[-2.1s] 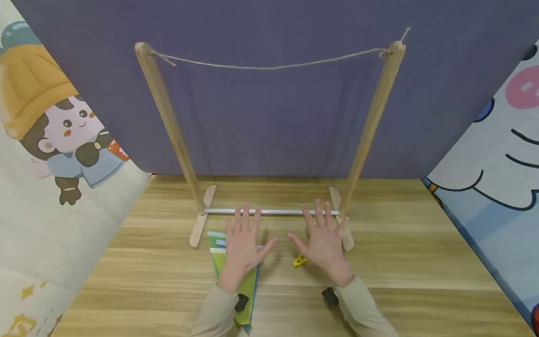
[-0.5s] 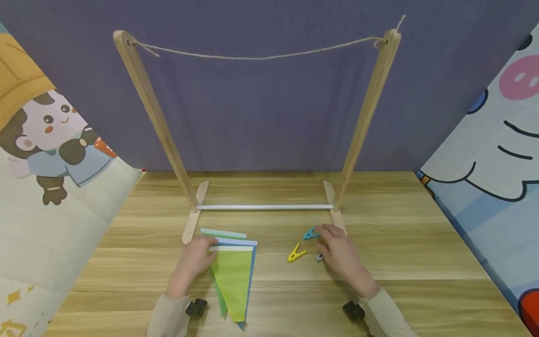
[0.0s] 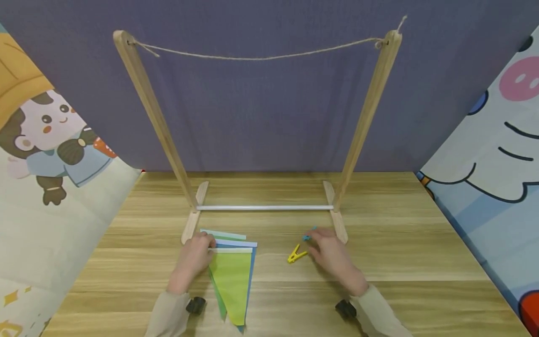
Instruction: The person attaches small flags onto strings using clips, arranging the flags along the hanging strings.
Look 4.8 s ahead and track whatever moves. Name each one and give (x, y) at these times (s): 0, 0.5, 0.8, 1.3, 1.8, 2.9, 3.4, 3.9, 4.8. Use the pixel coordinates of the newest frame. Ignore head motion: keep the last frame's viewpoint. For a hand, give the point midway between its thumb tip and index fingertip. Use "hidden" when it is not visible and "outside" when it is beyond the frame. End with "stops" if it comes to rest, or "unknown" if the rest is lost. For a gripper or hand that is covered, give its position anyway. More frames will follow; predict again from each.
yellow triangular flag: (232, 276) (233, 275) (236, 271) (236, 272) (240, 271) (247, 252) (253, 241) (260, 232) (272, 216)
yellow clothespin: (296, 255) (296, 255) (295, 255) (294, 256) (293, 255) (308, 233) (316, 225) (322, 216) (337, 194)
left hand: (212, 253) (212, 251) (214, 251) (218, 250) (221, 248) (227, 231) (234, 221) (241, 212) (253, 196)
right hand: (309, 245) (303, 248) (302, 251) (300, 255) (301, 256) (317, 236) (325, 229) (332, 219) (348, 197)

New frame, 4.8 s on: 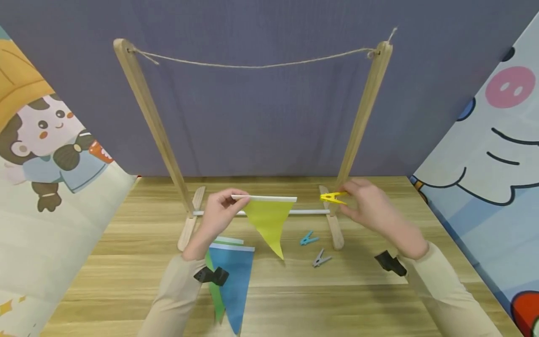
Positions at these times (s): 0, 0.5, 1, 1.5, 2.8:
yellow triangular flag: (269, 218) (279, 205) (290, 197) (301, 185) (324, 130)
yellow clothespin: (332, 198) (342, 186) (349, 176) (357, 163) (372, 109)
left hand: (250, 199) (262, 186) (274, 177) (282, 162) (298, 104)
right hand: (343, 200) (353, 188) (362, 179) (370, 165) (391, 109)

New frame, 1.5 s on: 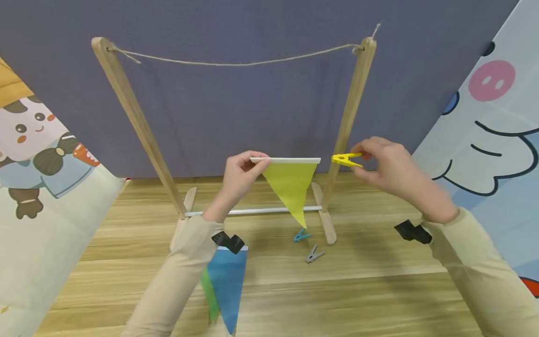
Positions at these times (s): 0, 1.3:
yellow triangular flag: (291, 183) (311, 127)
yellow clothespin: (345, 159) (358, 105)
left hand: (271, 161) (285, 101)
right hand: (358, 161) (376, 105)

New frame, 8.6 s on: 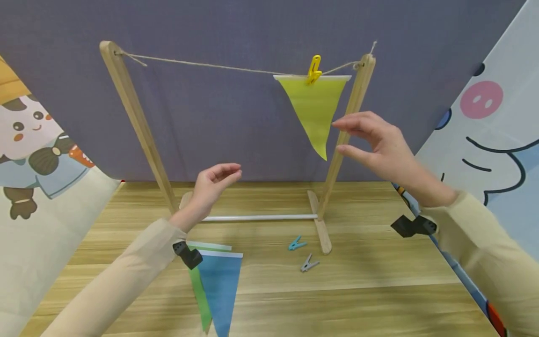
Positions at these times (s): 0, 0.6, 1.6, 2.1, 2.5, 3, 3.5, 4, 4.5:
left hand: (242, 171) (238, 187) (230, 208) (225, 215) (220, 222) (212, 232) (205, 240) (200, 248) (203, 255)
right hand: (341, 138) (330, 163) (319, 193) (315, 205) (308, 217) (303, 228) (301, 231) (300, 234) (300, 240)

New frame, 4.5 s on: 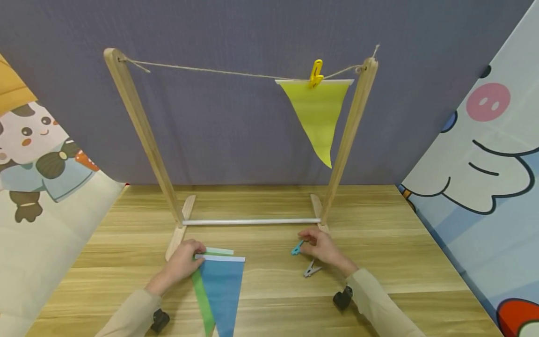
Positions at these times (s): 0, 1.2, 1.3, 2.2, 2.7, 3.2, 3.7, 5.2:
blue triangular flag: (222, 287) (231, 281) (232, 281) (233, 268) (238, 252) (241, 232) (243, 215) (248, 177)
turquoise clothespin: (298, 248) (295, 244) (295, 243) (295, 220) (296, 209) (299, 196) (302, 182) (285, 141)
left hand: (205, 258) (205, 261) (206, 261) (212, 243) (218, 231) (220, 213) (221, 197) (223, 156)
right hand: (303, 244) (303, 246) (303, 244) (304, 223) (305, 211) (311, 198) (314, 185) (299, 142)

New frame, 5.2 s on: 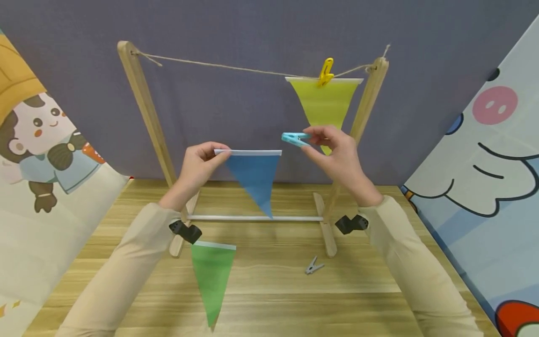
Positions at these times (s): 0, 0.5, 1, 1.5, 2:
blue triangular flag: (256, 173) (258, 156) (261, 141) (263, 126) (259, 110)
turquoise clothespin: (295, 139) (294, 121) (291, 108) (285, 94) (284, 73)
left hand: (231, 152) (232, 134) (235, 116) (234, 98) (230, 78)
right hand: (307, 140) (306, 121) (304, 107) (300, 91) (295, 65)

